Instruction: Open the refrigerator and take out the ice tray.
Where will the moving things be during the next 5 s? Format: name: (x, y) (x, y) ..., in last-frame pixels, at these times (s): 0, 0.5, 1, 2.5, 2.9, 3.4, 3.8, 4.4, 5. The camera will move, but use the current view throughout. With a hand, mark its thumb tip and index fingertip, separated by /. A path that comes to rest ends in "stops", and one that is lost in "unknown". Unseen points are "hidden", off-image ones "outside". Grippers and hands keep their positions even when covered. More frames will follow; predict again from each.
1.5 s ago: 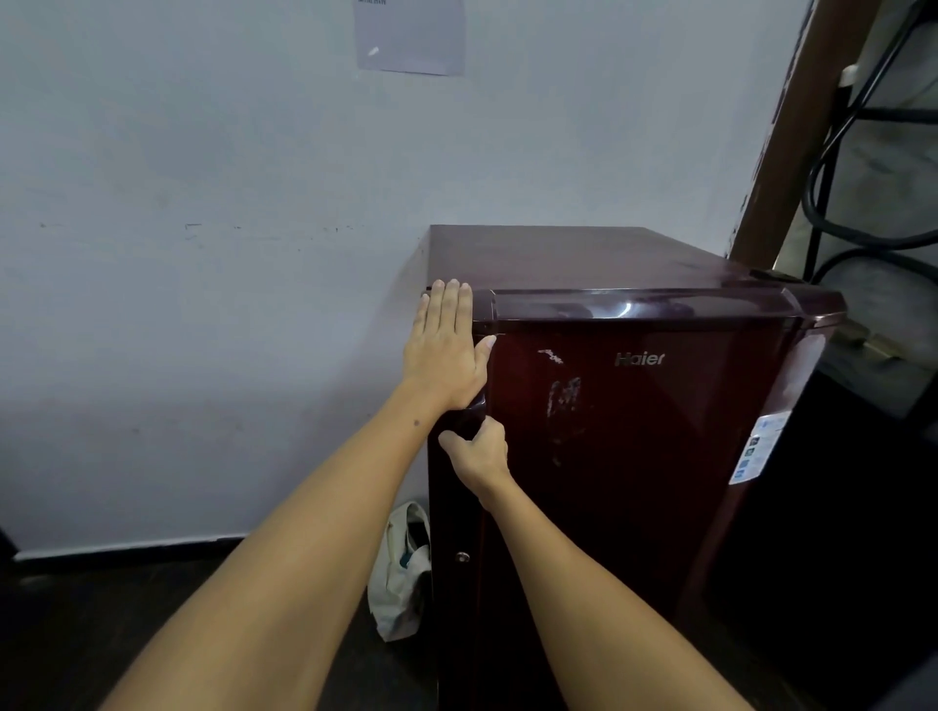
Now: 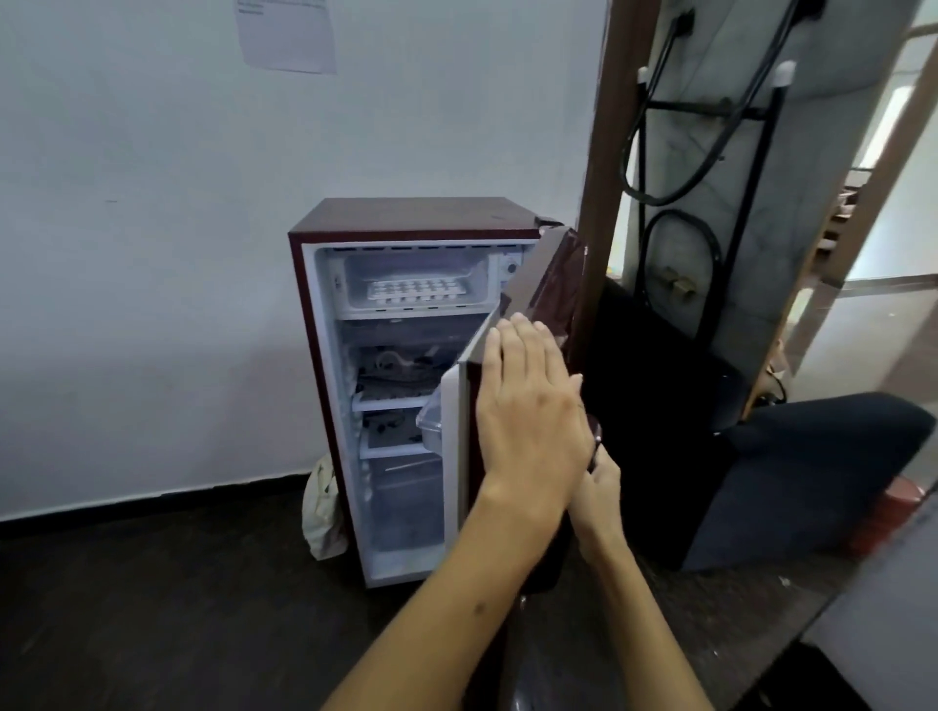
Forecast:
maroon refrigerator door: (516, 410) (608, 450) (621, 393) stops
left hand: (568, 377)/(526, 333) (641, 396)/(625, 336) (585, 396)/(571, 358) (692, 408)/(686, 367) (603, 392)/(589, 358) (419, 325)/(400, 325) (383, 291)/(372, 294) (375, 283)/(377, 281) (366, 287)/(368, 286)
right hand: (558, 460)/(555, 428) (721, 483)/(712, 452) (623, 376)/(649, 335) (729, 389)/(760, 376) (679, 340)/(696, 333) (489, 287)/(486, 290) (462, 273)/(464, 283) (456, 286)/(450, 284) (466, 296)/(465, 283)

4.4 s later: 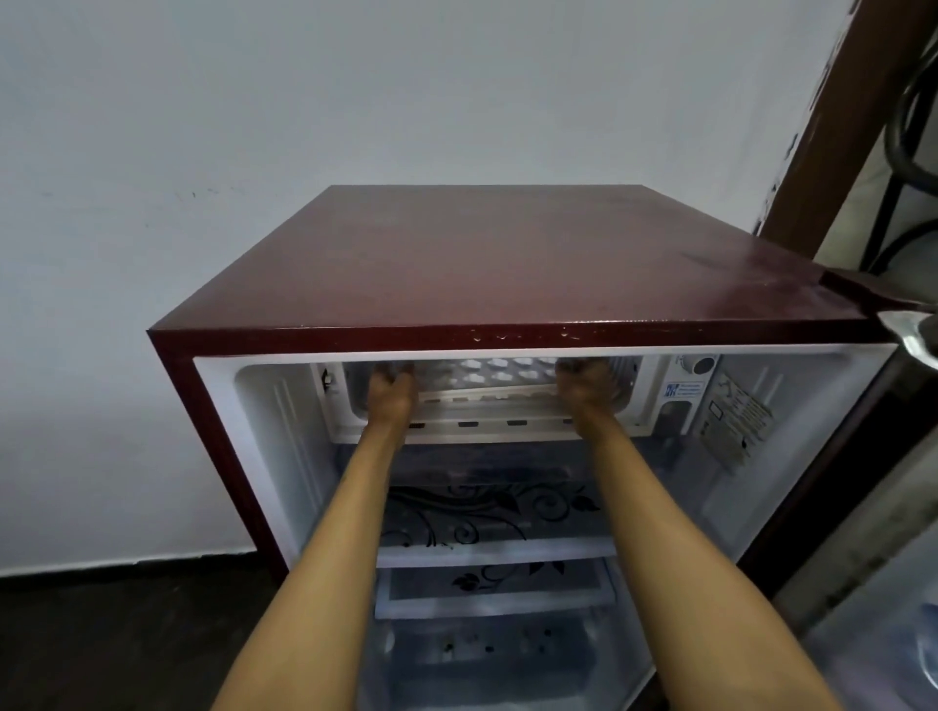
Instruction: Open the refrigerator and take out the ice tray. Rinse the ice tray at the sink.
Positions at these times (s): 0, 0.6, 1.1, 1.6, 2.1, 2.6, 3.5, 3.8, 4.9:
white ice tray: (487, 372) (495, 394) (580, 531) outside hidden hidden hidden hidden hidden
left hand: (406, 370)/(410, 362) (385, 393)/(390, 382) (432, 524)/(434, 503) outside unknown
right hand: (563, 374)/(552, 372) (593, 414)/(590, 386) (745, 611)/(765, 552) unknown

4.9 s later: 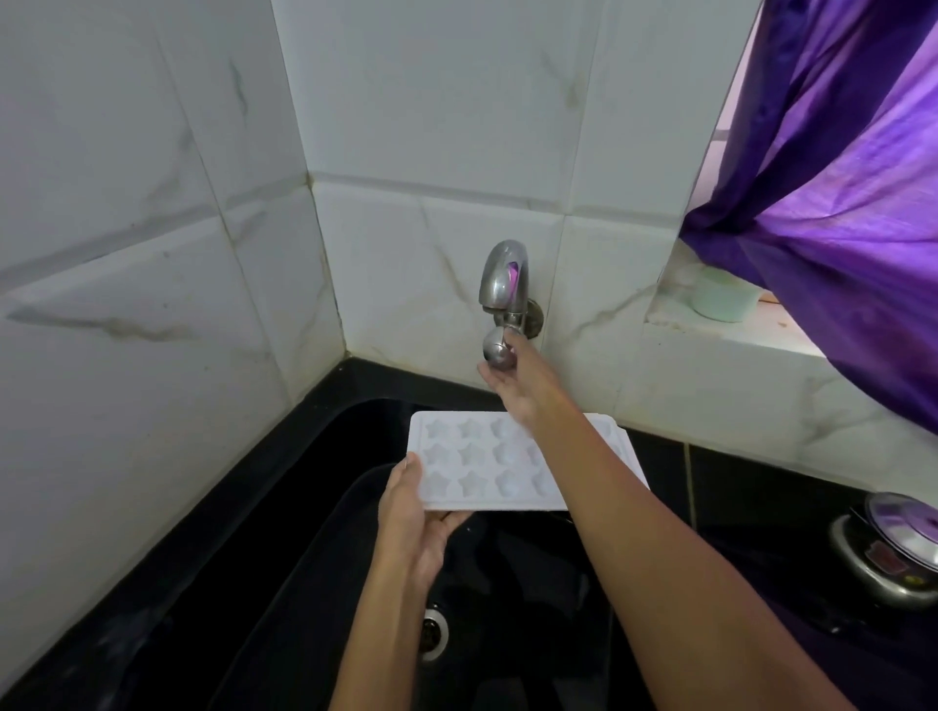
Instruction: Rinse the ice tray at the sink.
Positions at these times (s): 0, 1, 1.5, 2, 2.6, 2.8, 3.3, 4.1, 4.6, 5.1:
white ice tray: (520, 462) (522, 475) (525, 489) (517, 506) (500, 517) (482, 527) (484, 546) (527, 532) (502, 521) (474, 535)
left hand: (419, 451)/(439, 447) (415, 480)/(436, 474) (416, 506)/(436, 492) (405, 522)/(427, 507) (393, 527)/(410, 512) (375, 539)/(390, 524) (390, 541)/(421, 542) (439, 499)/(439, 490) (406, 509)/(438, 514) (384, 528)/(410, 530)
right hand: (498, 331)/(498, 348) (413, 475)/(424, 434) (415, 501)/(429, 448) (411, 518)/(435, 466) (422, 525)/(443, 466) (464, 516)/(509, 460) (492, 541)/(539, 506) (408, 531)/(415, 486) (437, 511)/(466, 465) (485, 591)/(500, 480)

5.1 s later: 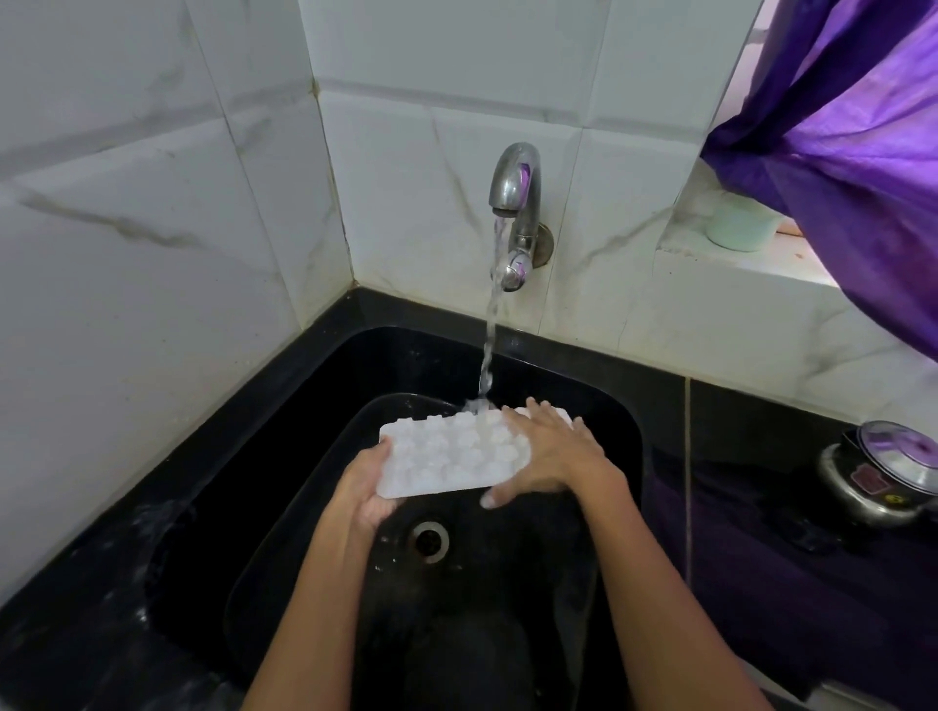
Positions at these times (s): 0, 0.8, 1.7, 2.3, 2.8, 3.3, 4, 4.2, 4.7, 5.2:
white ice tray: (475, 450) (487, 458) (532, 442) (541, 428) (470, 427) (407, 421) (462, 400) (466, 408) (457, 434) (463, 529)
left hand: (390, 442)/(415, 446) (389, 427)/(418, 439) (428, 417)/(453, 421) (449, 400)/(461, 401) (379, 404)/(386, 408) (317, 410)/(328, 421) (367, 384)/(382, 395) (371, 393)/(385, 402) (349, 417)/(367, 426) (327, 512)/(362, 514)
right hand: (484, 496)/(502, 402) (531, 414)/(578, 427) (628, 441)/(635, 427) (634, 435)/(643, 426) (561, 416)/(574, 410) (501, 388)/(512, 379) (510, 240)/(508, 277) (510, 250)/(506, 272) (536, 296)/(529, 317) (587, 465)/(567, 481)

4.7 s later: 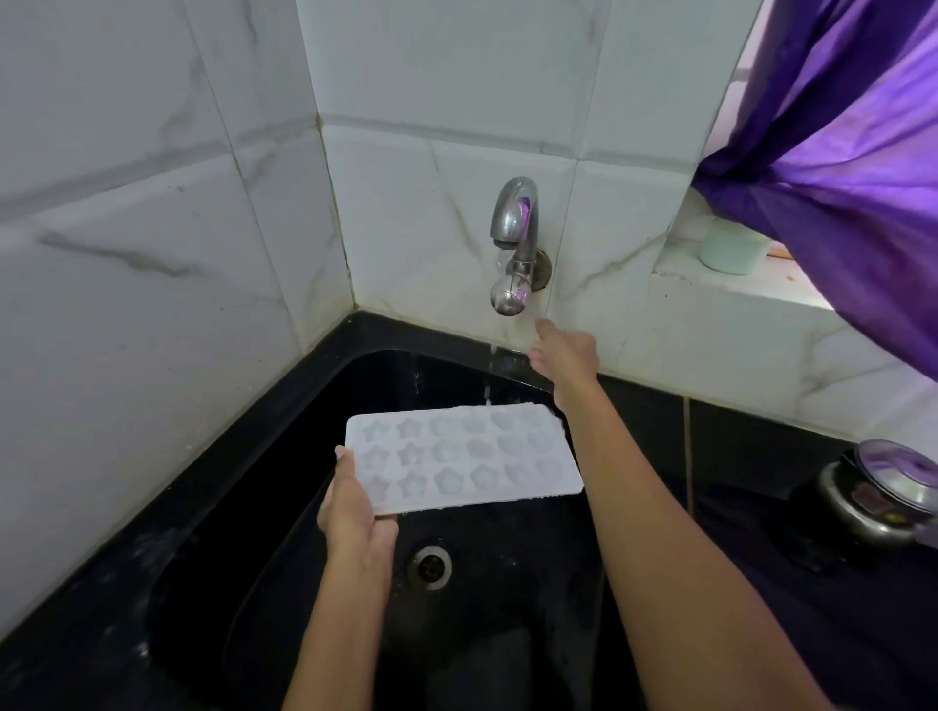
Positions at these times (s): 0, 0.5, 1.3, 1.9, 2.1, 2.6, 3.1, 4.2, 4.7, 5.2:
white ice tray: (460, 457) (469, 555) (490, 677) (511, 683) (509, 697) (522, 691) (524, 675) (521, 683) (511, 670) (519, 664)
left hand: (354, 442)/(371, 451) (333, 540)/(367, 541) (311, 687)/(391, 661) outside/(391, 685) outside/(390, 703) outside/(402, 703) outside/(404, 683) (351, 701)/(411, 689) (345, 691)/(403, 678) (354, 685)/(410, 666)
right hand: (536, 320)/(529, 341) (590, 488)/(571, 504) (650, 602)/(615, 633) (677, 653)/(599, 599) (684, 649)/(595, 602) (687, 656)/(611, 600) (683, 649)/(611, 596) (642, 640)/(565, 597) (614, 626)/(555, 576) (594, 627)/(512, 580)

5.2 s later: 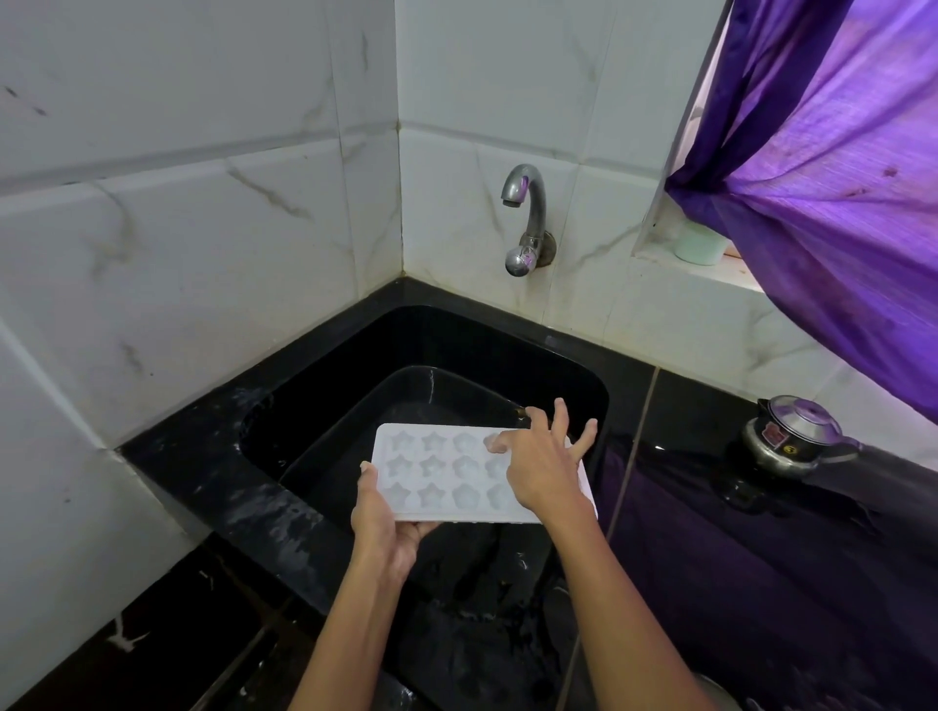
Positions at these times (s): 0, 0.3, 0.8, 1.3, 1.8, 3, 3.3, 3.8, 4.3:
white ice tray: (481, 474) (481, 474) (484, 473) (488, 469) (493, 474) (508, 497) (509, 492) (515, 486) (513, 485)
left hand: (374, 460)/(410, 462) (375, 461)/(412, 465) (378, 459)/(417, 463) (379, 458)/(419, 460) (383, 462)/(423, 464) (395, 485)/(434, 484) (392, 480)/(433, 480) (400, 479)/(437, 476) (400, 482)/(438, 478)
right hand: (537, 465)/(486, 433) (535, 464)/(486, 434) (535, 464)/(490, 434) (516, 458)/(460, 428) (515, 460)/(466, 437) (511, 478)/(460, 449) (511, 474)/(455, 443) (502, 474)/(454, 444) (500, 476)/(450, 448)

